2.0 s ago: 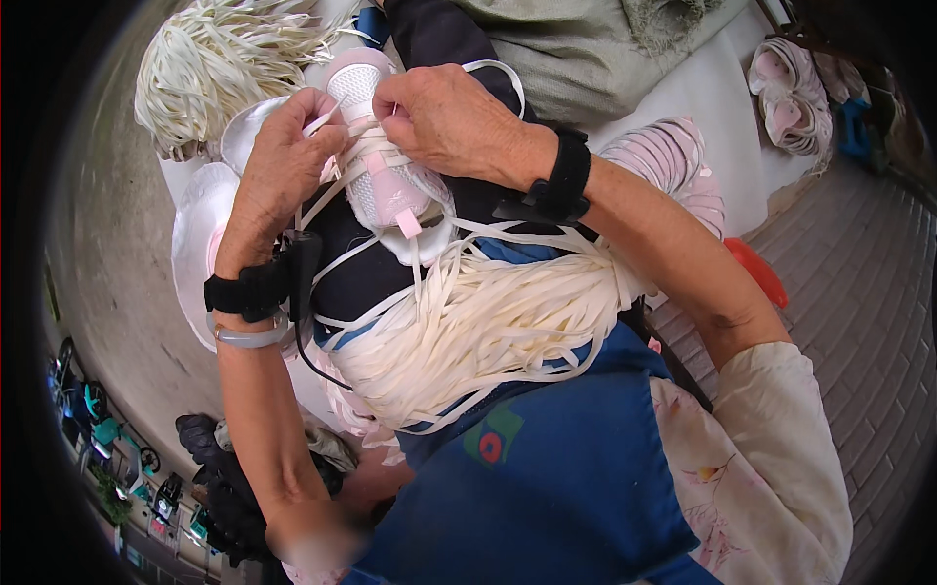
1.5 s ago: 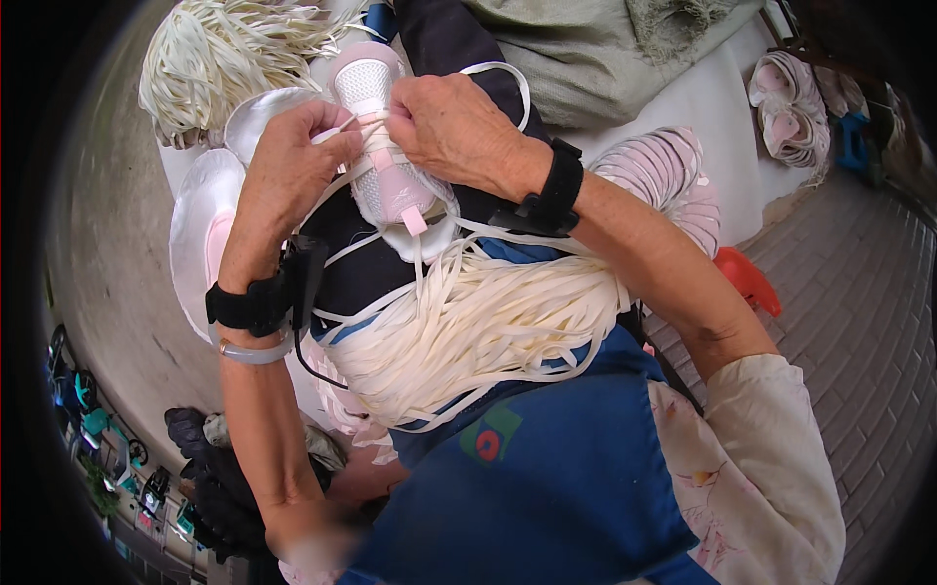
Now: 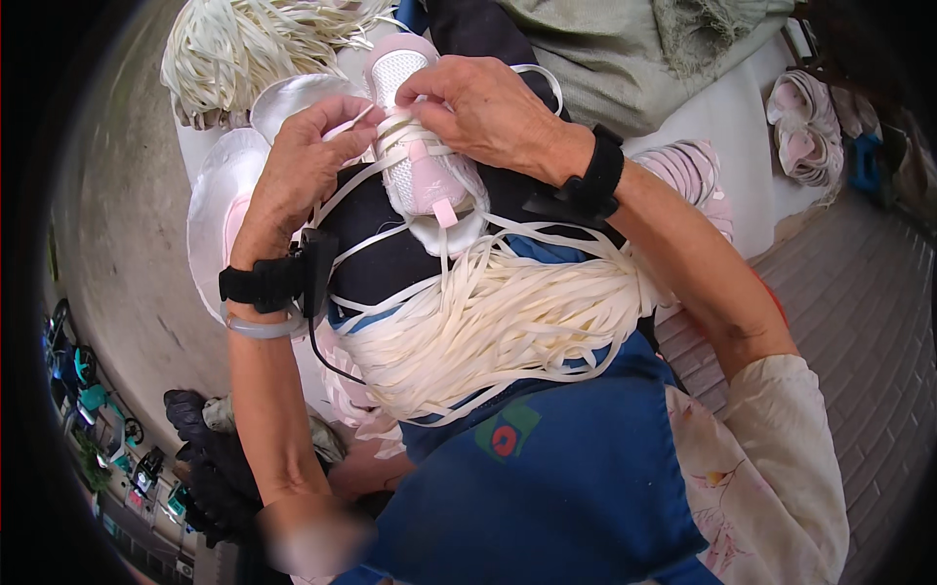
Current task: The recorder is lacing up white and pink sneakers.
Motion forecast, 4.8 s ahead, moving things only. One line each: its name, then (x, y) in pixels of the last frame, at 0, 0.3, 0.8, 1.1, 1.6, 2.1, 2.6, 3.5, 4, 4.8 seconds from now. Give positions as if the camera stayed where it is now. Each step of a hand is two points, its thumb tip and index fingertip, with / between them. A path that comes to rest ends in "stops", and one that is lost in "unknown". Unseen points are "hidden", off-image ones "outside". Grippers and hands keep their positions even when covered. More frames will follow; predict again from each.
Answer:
flat white shoelace: (401, 130) (402, 129) (398, 129) (392, 134) (398, 132) (394, 139) (412, 131) stops
left hand: (373, 121)/(375, 114) (381, 133)/(378, 130) (375, 123)/(366, 114) (366, 153)/(359, 147) (373, 121)/(374, 136) (381, 128)/(376, 140) (385, 116)/(383, 138) (405, 113)/(371, 144) (393, 146)/(372, 155) (372, 171)/(361, 188)
right hand: (423, 102)/(414, 100) (408, 112)/(401, 104) (410, 117)/(404, 104) (408, 118)/(402, 103) (431, 129)/(429, 112) (420, 135)/(417, 122) (462, 140)/(458, 126) (455, 130)/(442, 111) (472, 145)/(469, 124) (472, 171)/(481, 162)

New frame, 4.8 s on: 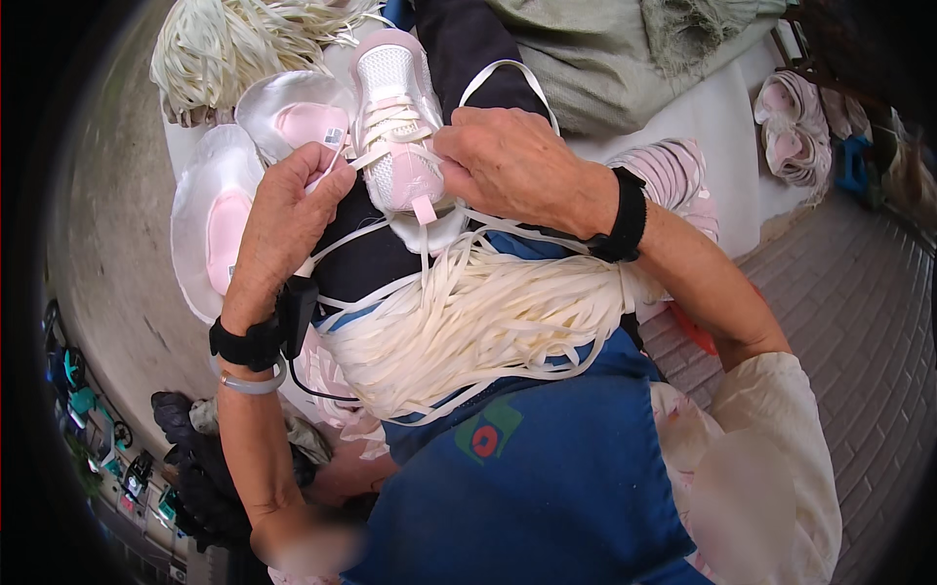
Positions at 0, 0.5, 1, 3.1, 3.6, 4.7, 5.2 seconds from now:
white and pink sneaker upper: (404, 140) (399, 141) (394, 139) (367, 229) (367, 229) (402, 137) (400, 137)
flat white shoelace: (395, 129) (387, 132) (380, 132) (317, 375) (279, 436) (391, 123) (390, 125)
left hand: (353, 169)/(342, 186) (324, 204)/(314, 209) (307, 218)/(303, 225) unknown
right hand: (453, 169)/(462, 160) (454, 160)/(459, 154) (427, 168)/(453, 155) unknown

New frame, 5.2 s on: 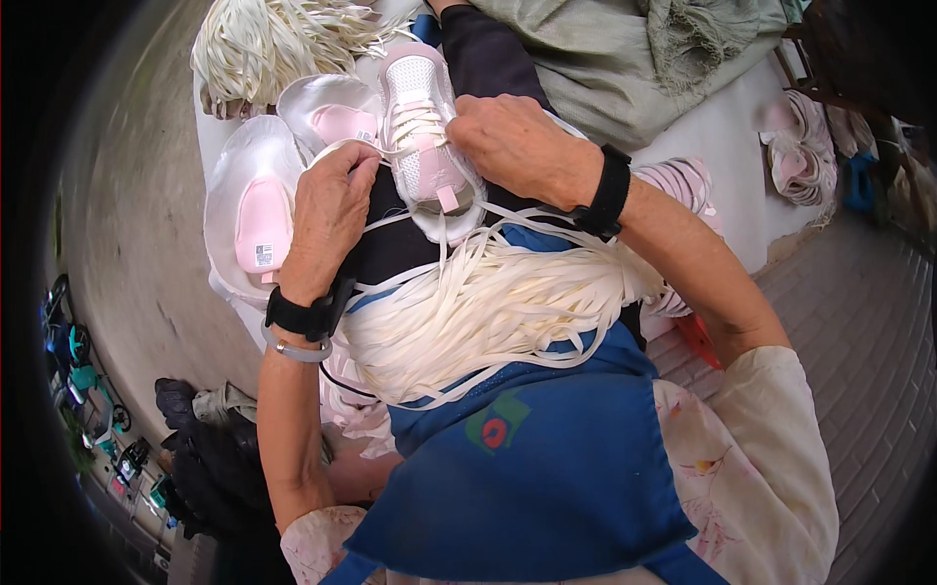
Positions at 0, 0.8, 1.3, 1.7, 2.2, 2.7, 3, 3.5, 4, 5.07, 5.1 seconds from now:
left hand: (374, 158)/(371, 157) (379, 164)/(377, 167) (380, 172)/(369, 152) (403, 182)/(380, 160) (390, 161)/(388, 152) (393, 165)/(401, 149) (396, 163)/(398, 148) (391, 161)/(377, 152) (393, 167)/(380, 164) (418, 165)/(442, 172) (417, 166)/(442, 171)
right hand: (463, 144)/(467, 140) (469, 128)/(482, 135) (466, 152)/(478, 135) (470, 174)/(483, 156) (470, 155)/(474, 133) (452, 160)/(458, 153) (428, 192)/(436, 181) (412, 166)/(420, 157) (408, 173)/(410, 159) (425, 287)/(422, 277) (429, 289)/(423, 275)

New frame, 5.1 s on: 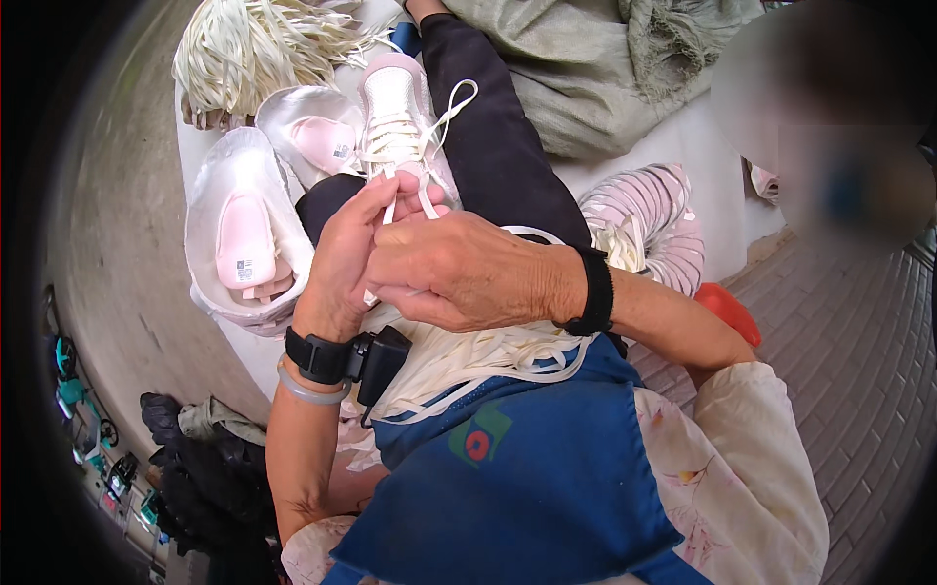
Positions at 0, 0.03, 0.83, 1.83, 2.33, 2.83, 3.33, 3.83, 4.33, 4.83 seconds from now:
flat white shoelace: (400, 149) (399, 149) (403, 151) (381, 160) (350, 170) (393, 151) stops
left hand: (394, 179)/(417, 184) (393, 180)/(417, 184) (366, 218)/(373, 245) (315, 259)/(320, 291) (237, 249)/(272, 284) (354, 204)/(339, 203) (345, 196)/(333, 204) (330, 185)/(332, 181) (350, 227)/(345, 224) (345, 198)/(343, 194)
right hand: (402, 304)/(399, 293) (406, 306)/(400, 292) (477, 173)/(482, 190) (478, 175)/(481, 161) (459, 188)/(461, 176) (488, 150)/(483, 146) (511, 159)/(487, 153) (501, 158)/(500, 148) (521, 173)/(520, 164) (534, 143)/(530, 141)

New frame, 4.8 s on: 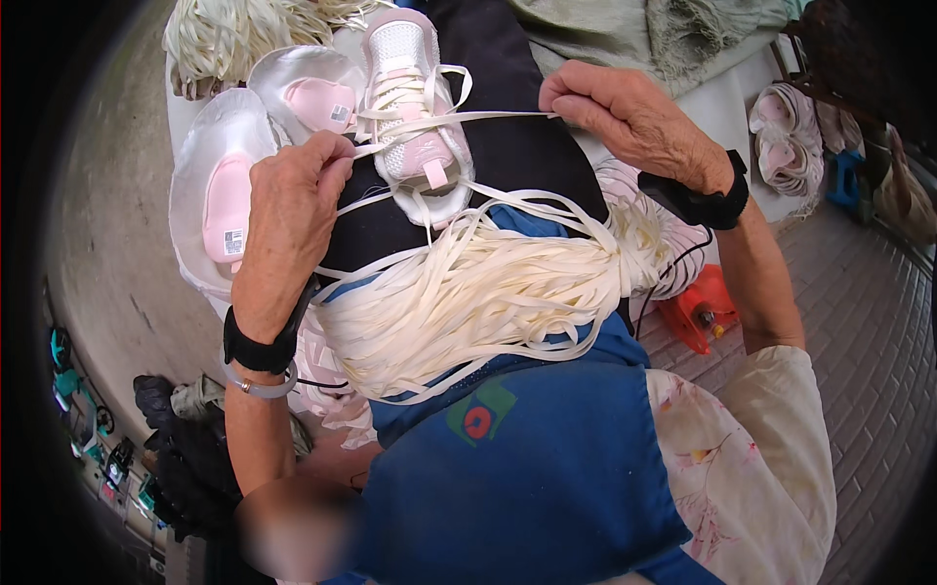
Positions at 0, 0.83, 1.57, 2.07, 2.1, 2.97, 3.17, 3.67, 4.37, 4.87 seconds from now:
flat white shoelace: (407, 114) (398, 112) (406, 111) (397, 114) (397, 115) (404, 113) (403, 112) (406, 113) (388, 110) (396, 103)
left hand: (347, 159)/(345, 154) (370, 156)/(370, 145) (359, 154)/(357, 144) (363, 148)/(357, 142) (362, 146)/(357, 140) (348, 152)/(343, 143) (359, 164)/(356, 151) (395, 210)/(394, 202) (442, 240)/(440, 223) (455, 225)/(468, 215)
right hand: (561, 108)/(555, 105) (427, 122)/(429, 110) (456, 134)/(455, 115) (436, 128)/(439, 117) (440, 128)/(442, 117) (466, 143)/(470, 125) (464, 135)/(465, 117) (458, 184)/(469, 180) (473, 254)/(454, 254) (465, 208)/(437, 176)

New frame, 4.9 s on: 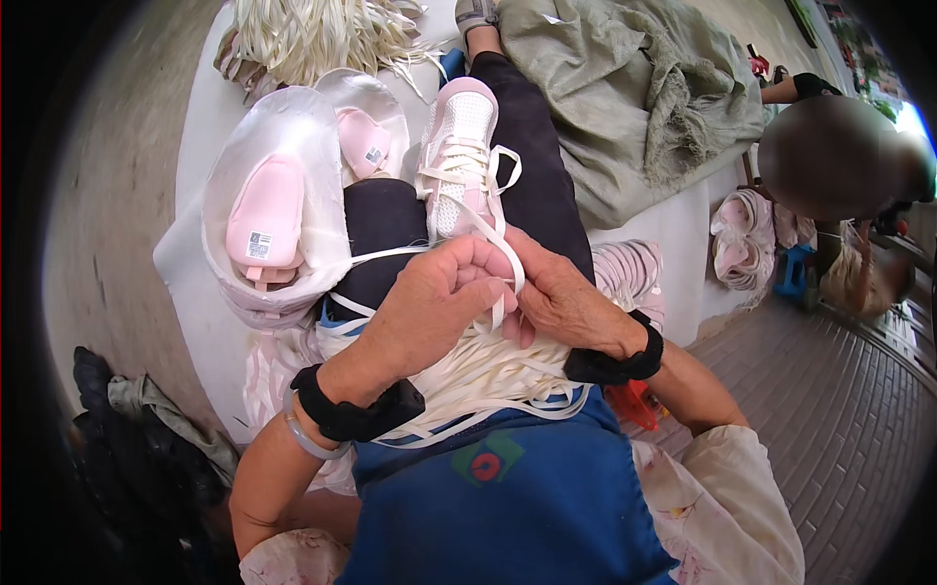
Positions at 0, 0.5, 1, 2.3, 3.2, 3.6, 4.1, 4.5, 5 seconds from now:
flat white shoelace: (464, 170) (470, 170) (483, 178) (469, 181) (462, 179) stops
left hand: (501, 289)/(509, 283) (495, 296)/(491, 293) (349, 200)/(355, 203) (402, 207)/(402, 197) (398, 201)/(397, 193) (417, 175)/(412, 169) (410, 182)/(398, 182) (412, 173)/(403, 168) (408, 184)/(404, 180)
right hand: (498, 276)/(474, 244) (480, 276)/(474, 253) (624, 178)/(596, 186) (565, 174)/(559, 169) (515, 205)/(519, 205) (510, 208)/(516, 211) (510, 210)/(516, 212) (509, 209)/(514, 210) (507, 216)/(508, 211)

